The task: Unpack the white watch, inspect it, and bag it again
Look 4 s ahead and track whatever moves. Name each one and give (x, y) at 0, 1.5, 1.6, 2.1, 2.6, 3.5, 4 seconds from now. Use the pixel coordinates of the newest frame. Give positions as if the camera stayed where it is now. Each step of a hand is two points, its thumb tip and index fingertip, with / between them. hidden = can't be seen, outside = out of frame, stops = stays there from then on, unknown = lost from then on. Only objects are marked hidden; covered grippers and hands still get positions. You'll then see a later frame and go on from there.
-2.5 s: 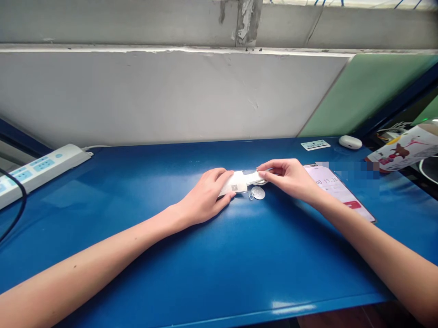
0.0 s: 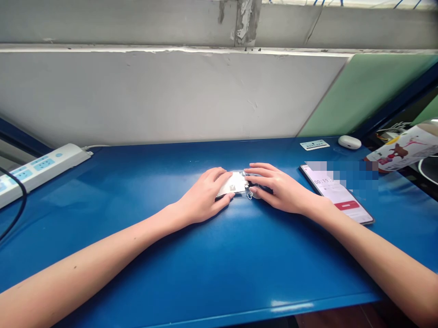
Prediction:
right hand: (254, 189)/(243, 182) (257, 181)/(252, 180) (256, 183)/(252, 184) (250, 195)/(240, 182) (252, 191)/(241, 187) (248, 191)/(235, 189) (245, 196)/(234, 190)

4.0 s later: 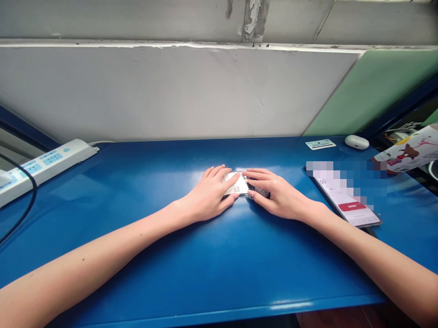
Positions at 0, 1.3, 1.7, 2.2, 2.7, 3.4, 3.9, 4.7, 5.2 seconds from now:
clear plastic bag with white card: (237, 183) (237, 183) (239, 182) (239, 181) (241, 182) (246, 187) (247, 184) (249, 179) (253, 183)
left hand: (236, 195)/(241, 177) (237, 193)/(239, 176) (238, 193)/(236, 171) (238, 193)/(240, 173) (239, 194)/(240, 174) (243, 199)/(249, 180) (239, 194)/(246, 176) (235, 189)/(245, 177) (232, 190)/(242, 170)
right hand: (249, 194)/(238, 187) (247, 192)/(242, 188) (258, 182)/(247, 172) (257, 182)/(248, 169) (257, 182)/(246, 169) (259, 179)/(248, 176) (262, 177)/(250, 175) (269, 173)/(258, 173) (270, 164)/(265, 168)

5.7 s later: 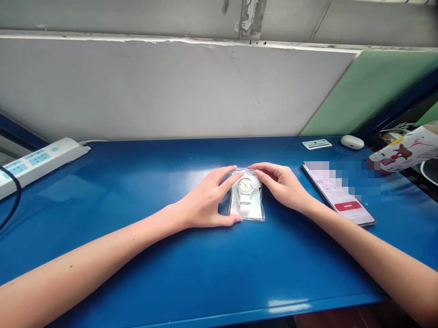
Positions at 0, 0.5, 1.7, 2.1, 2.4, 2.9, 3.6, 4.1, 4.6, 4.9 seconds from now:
clear plastic bag with white card: (246, 196) (245, 193) (245, 193) (245, 193) (245, 193) (244, 192) (244, 192) (242, 186) stops
left hand: (239, 220)/(246, 176) (239, 215)/(239, 176) (240, 213)/(237, 176) (239, 214)/(238, 175) (239, 213)/(238, 174) (239, 213)/(235, 173) (239, 213)/(233, 172) (226, 192)/(237, 174) (234, 200)/(238, 175) (234, 197)/(236, 174)
right hand: (256, 172)/(248, 172) (253, 185)/(246, 173) (258, 214)/(246, 172) (258, 213)/(247, 170) (258, 212)/(246, 171) (258, 212)/(247, 168) (257, 212)/(249, 170) (258, 182)/(255, 174) (256, 196)/(251, 170) (257, 199)/(251, 169)

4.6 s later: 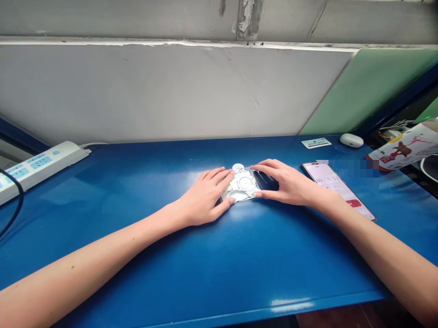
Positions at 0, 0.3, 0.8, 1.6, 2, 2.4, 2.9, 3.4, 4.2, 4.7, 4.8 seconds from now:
left hand: (234, 200)/(238, 176) (234, 198)/(235, 174) (237, 201)/(225, 173) (237, 202)/(226, 174) (236, 201)/(226, 174) (236, 201)/(226, 174) (236, 201)/(226, 174) (236, 201)/(225, 174) (235, 199)/(225, 174) (231, 188)/(229, 178) (231, 188)/(230, 174)
right hand: (256, 196)/(250, 170) (257, 198)/(250, 169) (259, 201)/(254, 173) (260, 200)/(254, 172) (261, 201)/(254, 173) (262, 203)/(256, 173) (261, 203)/(256, 174) (261, 202)/(254, 173) (261, 199)/(256, 171) (260, 187)/(249, 182) (263, 180)/(252, 177)

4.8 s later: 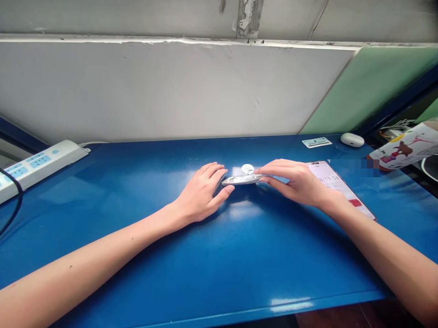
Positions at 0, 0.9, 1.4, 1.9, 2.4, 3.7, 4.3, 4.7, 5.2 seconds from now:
clear plastic bag with white card: (242, 179) (243, 188) (243, 186) (242, 187) (242, 189) stops
left hand: (231, 187)/(230, 174) (235, 202)/(232, 178) stops
right hand: (263, 180)/(252, 176) (259, 205)/(248, 172) (262, 202)/(252, 171) (264, 206)/(255, 174) (260, 205)/(251, 174) (258, 208)/(250, 176) (259, 209)/(250, 176) (250, 198)/(243, 173) (255, 187)/(238, 174)

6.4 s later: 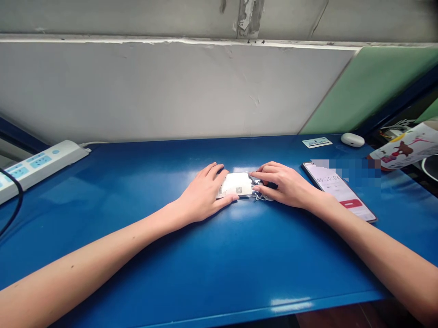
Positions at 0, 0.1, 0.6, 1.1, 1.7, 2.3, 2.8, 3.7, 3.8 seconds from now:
white watch with round tag: (253, 183) (253, 183) (251, 179) (251, 179) (253, 177) (255, 178) (255, 178) (256, 172) (256, 171)
left hand: (236, 198)/(228, 176) (236, 197)/(229, 176) (237, 188)/(233, 174) stops
right hand: (254, 188)/(248, 177) (256, 186)/(249, 178) (253, 186)/(247, 176) (252, 184)/(246, 180) (258, 182)/(250, 176) (265, 185)/(258, 176) (257, 189)/(249, 176) (264, 174)/(257, 171) (266, 174)/(259, 168)

